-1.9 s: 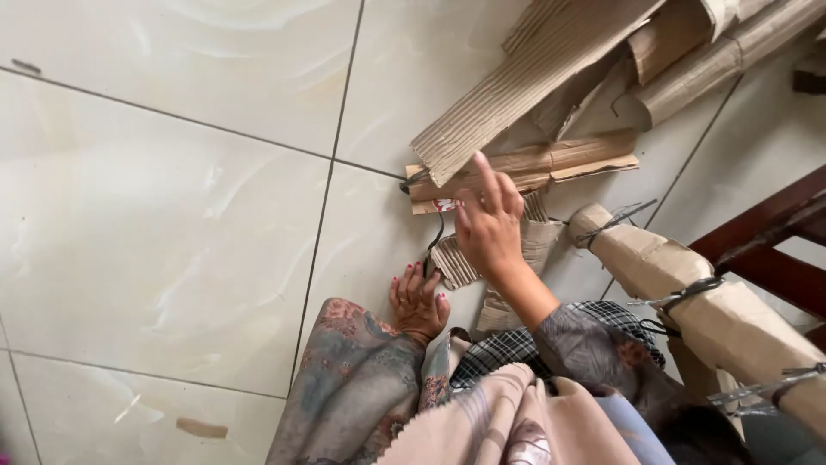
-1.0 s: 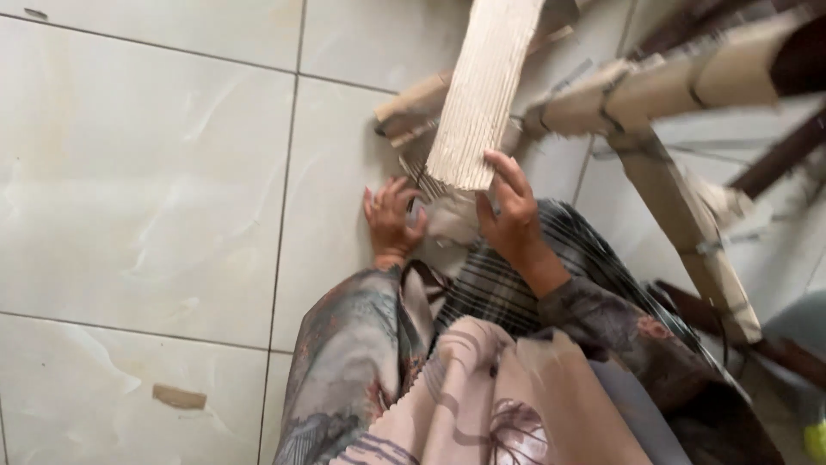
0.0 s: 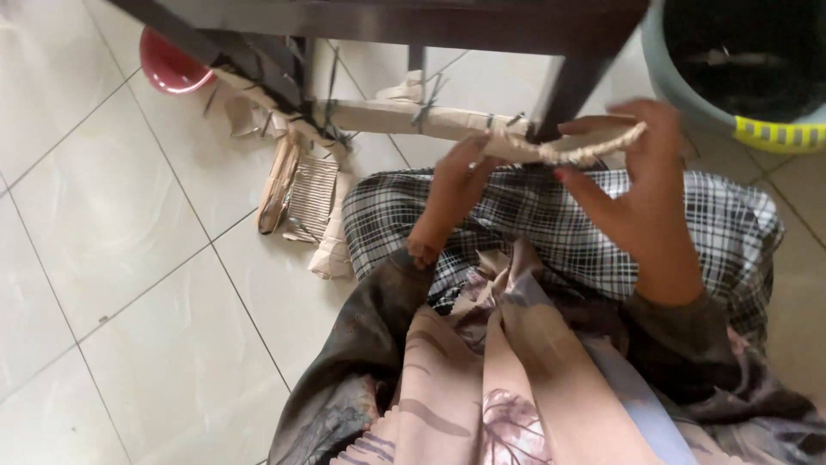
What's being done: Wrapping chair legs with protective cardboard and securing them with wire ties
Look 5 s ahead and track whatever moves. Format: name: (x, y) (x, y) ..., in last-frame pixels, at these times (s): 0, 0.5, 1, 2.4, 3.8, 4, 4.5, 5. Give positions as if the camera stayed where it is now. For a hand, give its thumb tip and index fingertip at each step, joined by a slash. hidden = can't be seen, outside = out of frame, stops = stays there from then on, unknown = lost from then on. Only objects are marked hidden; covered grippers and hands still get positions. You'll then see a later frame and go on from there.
long corrugated cardboard strip: (549, 147) (566, 125) (548, 137) (557, 108) stops
black tie strip: hidden hidden hidden (666, 94) (715, 68) (663, 52) (604, 74) (596, 83)
left hand: (499, 157)/(499, 142) (497, 188)/(484, 148) (515, 218)/(512, 218) (562, 187)/(538, 208) (495, 143)/(504, 162) (477, 125)/(489, 128) (509, 100)/(525, 83) (486, 105)/(498, 100)
right hand: (559, 169)/(609, 114) (595, 136)/(595, 137) (581, 131)/(570, 132) (670, 138)/(645, 159) (714, 58)/(701, 72) (672, 41)/(645, 63) (598, 74)/(601, 104) (593, 76)/(584, 91)

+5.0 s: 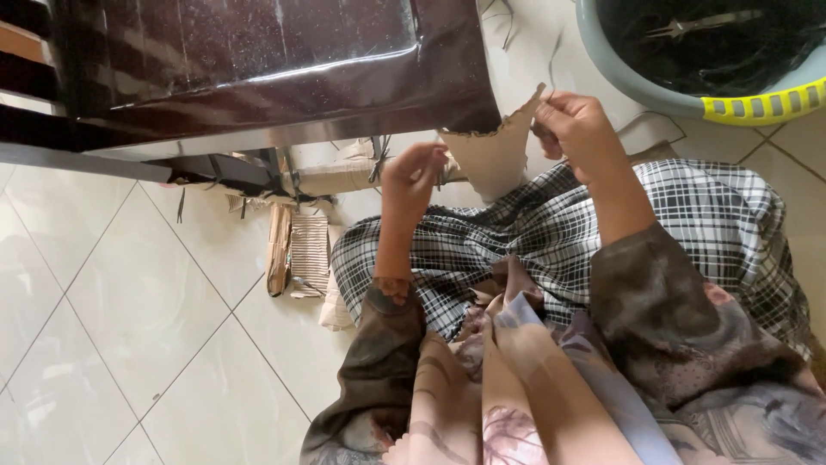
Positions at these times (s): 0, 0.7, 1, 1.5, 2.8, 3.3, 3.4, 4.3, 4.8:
long corrugated cardboard strip: (493, 152) (491, 166) (505, 138) (502, 132) (490, 140) stops
black tie strip: (539, 110) (519, 127) (505, 144) (492, 138) (491, 148) (488, 150) (481, 151) (473, 150) (476, 147)
left hand: (438, 153)/(448, 146) (468, 200)/(478, 190) (493, 174)/(511, 156) (474, 162)/(496, 141) (485, 172)/(461, 148) (481, 170)/(443, 145) (484, 165)/(433, 140) (482, 158)/(461, 160) (421, 164)/(413, 175)
right hand: (535, 103)/(530, 119) (528, 155)/(530, 155) (520, 152)/(515, 148) (491, 146)/(499, 140) (501, 135)/(498, 139) (497, 150)/(484, 146) (497, 147)/(483, 147) (487, 159)/(481, 152) (535, 133)/(526, 134)

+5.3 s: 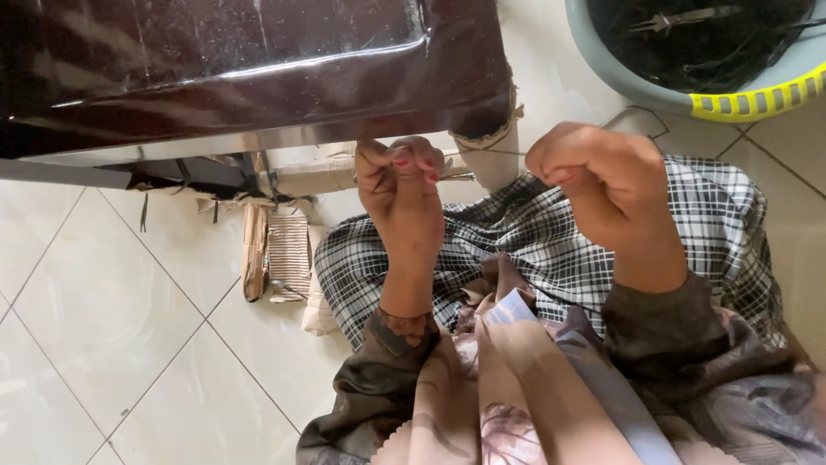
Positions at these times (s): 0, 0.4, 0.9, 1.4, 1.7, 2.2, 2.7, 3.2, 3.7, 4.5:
black tie strip: (480, 150) (478, 140) (486, 139) (515, 135) (504, 147) (485, 141) (476, 144) (485, 149) (486, 147) (481, 152)
left hand: (410, 152)/(405, 166) (402, 154)/(399, 157) (463, 156)/(452, 154) (499, 154)/(505, 134) (493, 156)/(498, 147) (476, 165)/(456, 145) (476, 169)/(450, 176) (485, 161)/(450, 164) (483, 161)/(453, 152) (472, 166)/(420, 148)
right hand: (561, 164)/(545, 177) (533, 121)/(525, 140) (539, 134)/(517, 132) (570, 158)/(558, 172) (508, 147)/(523, 136) (494, 142)/(496, 141) (513, 143)/(487, 142) (507, 142)/(494, 152) (498, 150)/(493, 152) (494, 156)/(492, 162)

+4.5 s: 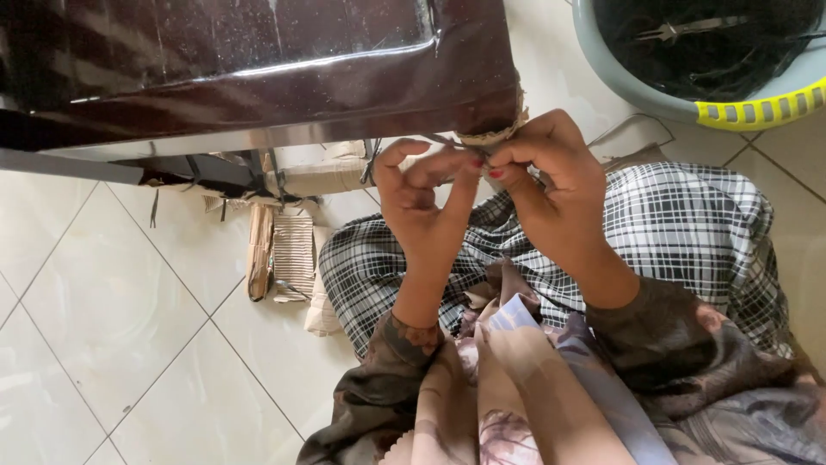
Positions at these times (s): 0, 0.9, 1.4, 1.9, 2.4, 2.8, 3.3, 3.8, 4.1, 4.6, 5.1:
black tie strip: (643, 115) (643, 115) (643, 115) (643, 115) (586, 223) (559, 313) (625, 216) (686, 126) (637, 100) (591, 96) (552, 120)
left hand: (474, 165)/(423, 146) (488, 170)/(459, 141) (501, 91)/(496, 75) (508, 260)/(507, 230) (489, 272)/(485, 267) (529, 299)/(534, 279) (454, 228)/(463, 218) (435, 209)/(437, 203) (413, 202)/(419, 196) (414, 196)/(414, 188) (443, 161)/(455, 145)
right hand: (496, 154)/(493, 160) (519, 169)/(517, 126) (513, 113)/(536, 79) (558, 227)/(557, 207) (586, 219)/(584, 220) (550, 283)/(554, 277) (631, 226)/(622, 221) (736, 122)/(728, 114) (672, 86)/(664, 79) (619, 91)/(617, 82) (568, 116)/(547, 99)

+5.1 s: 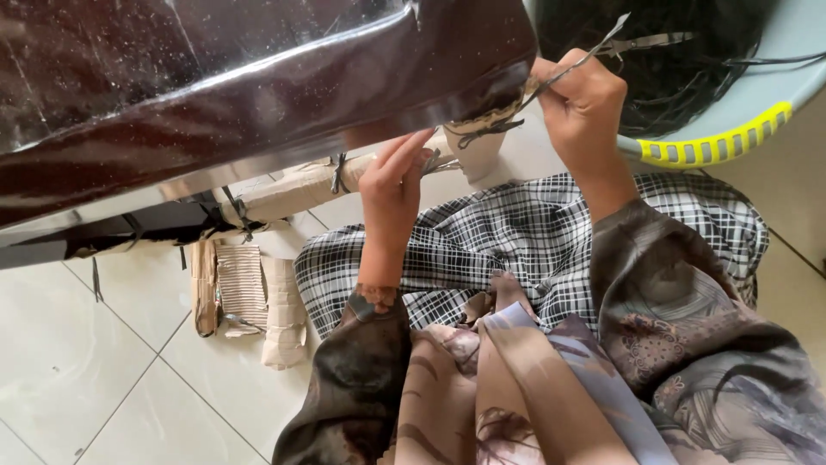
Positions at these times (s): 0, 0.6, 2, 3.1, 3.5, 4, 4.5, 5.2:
black tie strip: (536, 85) (497, 149) (477, 189) (474, 156) (480, 153) (493, 154) (506, 147) (496, 155)
left hand: (418, 152)/(429, 133) (441, 201)/(447, 206) (465, 180)/(464, 161) (425, 180)/(438, 179) (460, 169)/(458, 161) (477, 166)/(482, 158) (488, 149)/(491, 143) (485, 153)/(489, 146)
right hand: (544, 76)/(519, 62) (504, 144)/(500, 135) (480, 179)/(475, 181) (503, 111)/(504, 117) (497, 118)/(497, 120) (494, 119)/(493, 121) (497, 138)/(500, 137) (504, 145)/(493, 140)

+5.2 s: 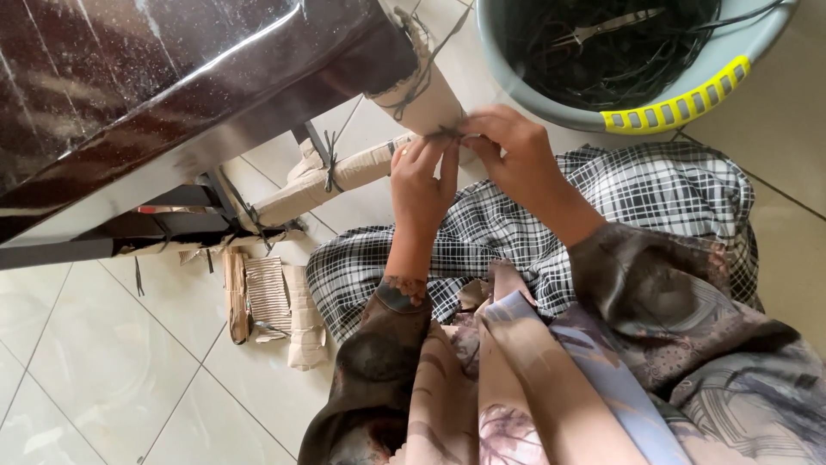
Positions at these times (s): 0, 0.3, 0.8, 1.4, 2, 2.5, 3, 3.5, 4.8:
gray bucket with yellow handles: (627, 39) (627, 39) (627, 39) (627, 39) (627, 39) (624, 48) (600, 44) stops
left hand: (456, 140)/(458, 134) (448, 145)/(451, 140) (459, 172)/(453, 131) (450, 152)/(418, 137) (428, 157)/(408, 155) (509, 247)/(514, 237) (524, 239)/(525, 231) (525, 245)/(527, 239) (443, 196)/(462, 187)
right hand: (467, 129)/(454, 125) (472, 134)/(465, 138) (470, 133)/(463, 151) (454, 146)/(452, 141) (476, 131)/(482, 127) (580, 149)/(567, 137) (562, 91)/(567, 93) (547, 94)/(562, 73) (576, 160)/(569, 120)

